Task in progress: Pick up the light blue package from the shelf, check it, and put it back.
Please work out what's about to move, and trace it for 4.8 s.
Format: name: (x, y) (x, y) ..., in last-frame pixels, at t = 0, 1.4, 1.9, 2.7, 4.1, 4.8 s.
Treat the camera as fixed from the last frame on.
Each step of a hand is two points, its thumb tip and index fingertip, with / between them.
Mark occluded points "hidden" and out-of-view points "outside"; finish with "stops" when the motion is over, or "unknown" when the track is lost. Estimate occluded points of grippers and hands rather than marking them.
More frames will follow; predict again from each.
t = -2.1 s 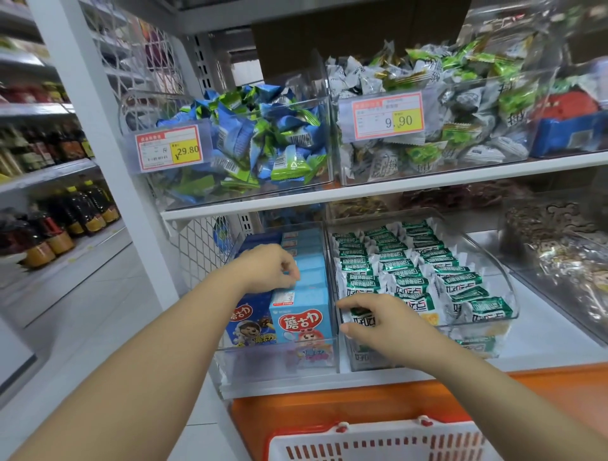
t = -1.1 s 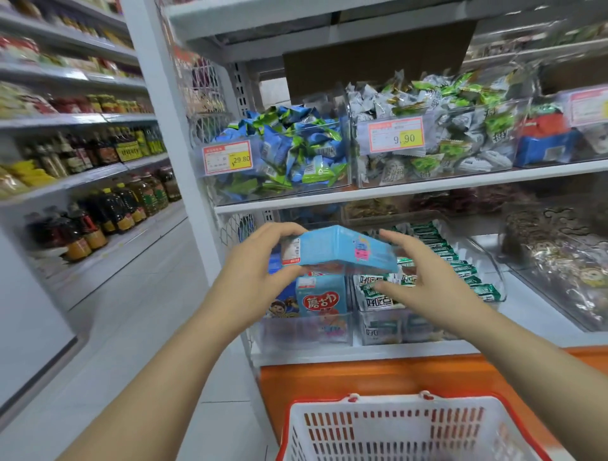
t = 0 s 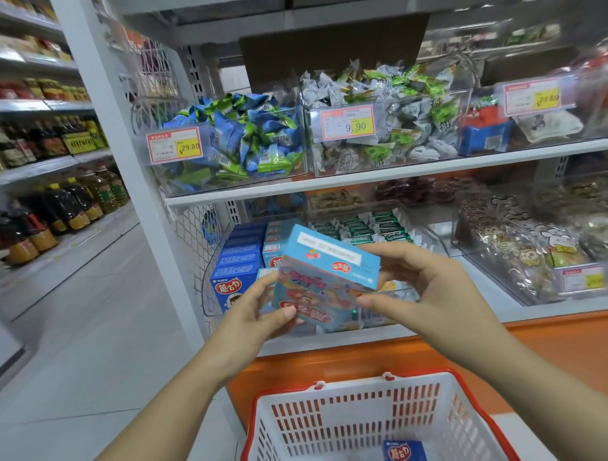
light blue snack box: (326, 278) (344, 291) (343, 280) (352, 278) (324, 256) (271, 234)
left hand: (294, 309)/(294, 273) (304, 282)/(315, 272) (292, 276)/(301, 267) (309, 298)/(310, 265) (288, 267)/(278, 222) (253, 242)/(255, 207)
right hand: (351, 306)/(354, 251) (383, 268)/(374, 267) (381, 268)/(385, 253) (389, 269)/(392, 260) (375, 237)/(358, 239) (307, 266)/(306, 247)

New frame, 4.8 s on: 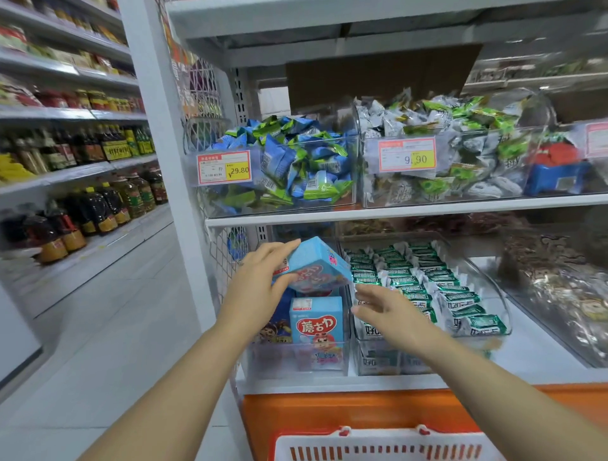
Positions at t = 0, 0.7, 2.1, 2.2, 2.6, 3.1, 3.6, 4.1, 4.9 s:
light blue snack box: (315, 266) (314, 286) (321, 297) stops
light blue snack box: (319, 278) (319, 278) (329, 262) (340, 263) (377, 288) (404, 321) (386, 316) (409, 327) (394, 319)
left hand: (292, 271)/(298, 234) (303, 291)/(315, 263) (293, 286)/(293, 281) (308, 287)/(302, 257) (330, 312)/(333, 272) (385, 341)/(372, 262) (360, 339)/(365, 294) (385, 352)/(379, 282) (363, 345)/(348, 273)
right hand: (349, 303)/(347, 280) (328, 323)/(334, 265) (347, 273)/(349, 249) (359, 277)/(364, 251) (426, 316)/(426, 268) (444, 344)/(442, 312) (440, 342)/(446, 278) (430, 360)/(426, 304) (442, 343)/(439, 301)

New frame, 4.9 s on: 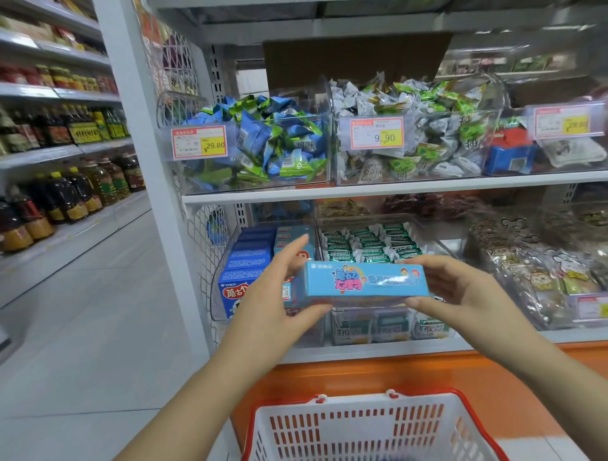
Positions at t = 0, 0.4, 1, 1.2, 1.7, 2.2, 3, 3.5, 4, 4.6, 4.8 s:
light blue snack box: (361, 282) (354, 288) (363, 285) (366, 283) (349, 269) (354, 274) (321, 236) (289, 221) (288, 241) (288, 260) (288, 260)
left hand: (333, 307)/(318, 239) (348, 309)/(324, 230) (302, 268)/(308, 256) (307, 270)/(312, 256) (285, 249)/(304, 235) (308, 275)/(303, 246) (300, 240)/(289, 207) (273, 239)/(262, 214) (276, 245)/(267, 218) (280, 263)/(283, 253) (280, 264)/(284, 254)
right hand: (404, 305)/(402, 266) (400, 316)/(393, 283) (427, 275)/(398, 274) (422, 266)/(402, 264) (393, 298)/(400, 283) (403, 281)/(409, 239) (350, 259)/(342, 229) (309, 235)/(302, 208) (299, 238)/(298, 212) (301, 248)/(301, 233) (300, 252)/(303, 235)

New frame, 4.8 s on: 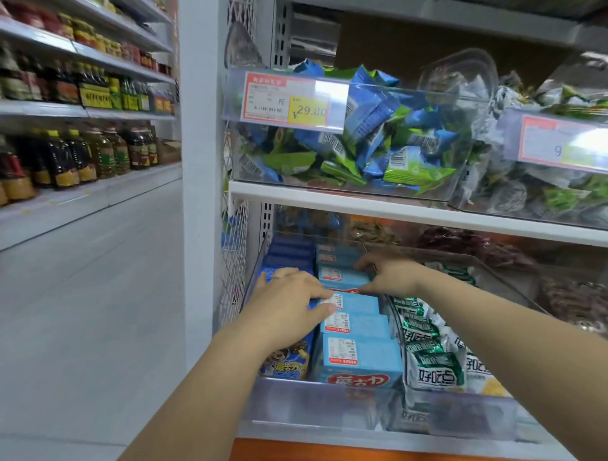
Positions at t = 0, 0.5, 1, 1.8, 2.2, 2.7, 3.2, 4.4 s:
light blue snack box: (344, 278) (399, 279) (433, 278) (446, 273) (502, 270) (470, 264) (469, 259) (500, 271)
left hand: (336, 301)/(337, 285) (381, 298)/(374, 227) (392, 295)/(404, 255) (392, 276)/(413, 238) (446, 286)/(463, 238) (420, 269)/(426, 199) (388, 271)/(400, 229) (410, 289)/(417, 247)
right hand: (351, 285)/(352, 262) (406, 298)/(415, 266) (460, 317)/(463, 274) (494, 319)/(508, 273) (487, 299)/(518, 241) (497, 310)/(505, 261) (515, 300)/(541, 217) (586, 234)/(522, 250)

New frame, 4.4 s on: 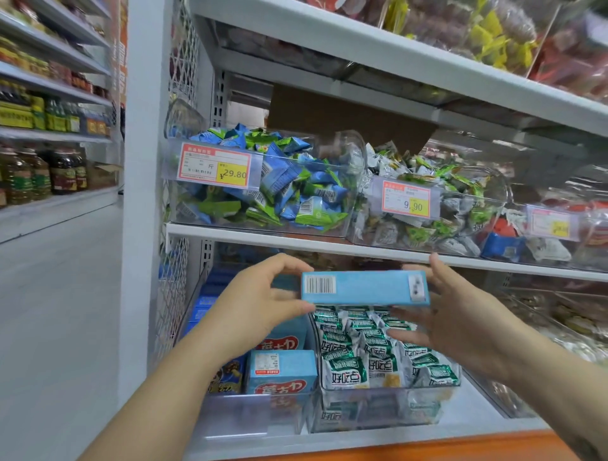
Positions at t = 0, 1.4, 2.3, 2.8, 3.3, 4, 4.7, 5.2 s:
light blue snack box: (365, 288) (330, 279) (277, 309) (277, 309) hidden hidden hidden hidden
light blue snack box: hidden (272, 292) (272, 292) (274, 285) (309, 275) (335, 279) (332, 282) (338, 272)
left hand: (312, 306)/(316, 274) (258, 290)/(264, 276) (260, 310)/(267, 302) (260, 311)/(265, 306) (279, 301)/(261, 266) (292, 285)/(295, 262) (323, 291)/(328, 254) (303, 272)/(302, 215)
right hand: (418, 261)/(389, 272) (353, 296)/(364, 274) (290, 291)/(285, 281) (285, 289)/(285, 270) (338, 300)/(346, 273) (378, 311)/(377, 278) (344, 311)/(348, 264) (372, 299)/(371, 263)

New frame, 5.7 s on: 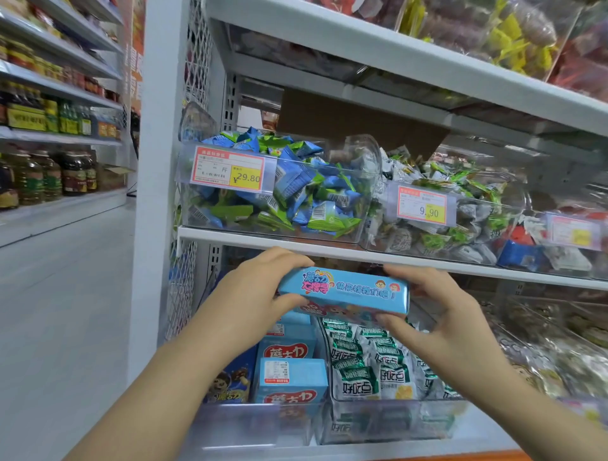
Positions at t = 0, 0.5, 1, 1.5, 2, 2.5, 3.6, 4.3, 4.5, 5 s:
light blue snack box: (344, 293) (355, 294) (357, 306) (354, 315) (351, 323) (364, 300) (300, 295) (291, 294) (288, 303) (282, 303)
left hand: (308, 295)/(319, 258) (309, 317)/(320, 289) (316, 298)/(318, 294) (302, 285)/(300, 287) (302, 291)/(305, 294) (324, 307)/(325, 277) (284, 303)/(293, 259) (258, 297)/(260, 268) (273, 298)/(279, 290) (270, 308)/(280, 298)
right hand: (371, 318)/(378, 268) (374, 318)/(376, 272) (402, 290)/(387, 293) (400, 308)/(404, 310) (400, 316)/(376, 306) (445, 290)/(417, 300) (317, 311)/(314, 279) (302, 300)/(296, 278) (295, 303)/(286, 291) (288, 292)/(289, 275)

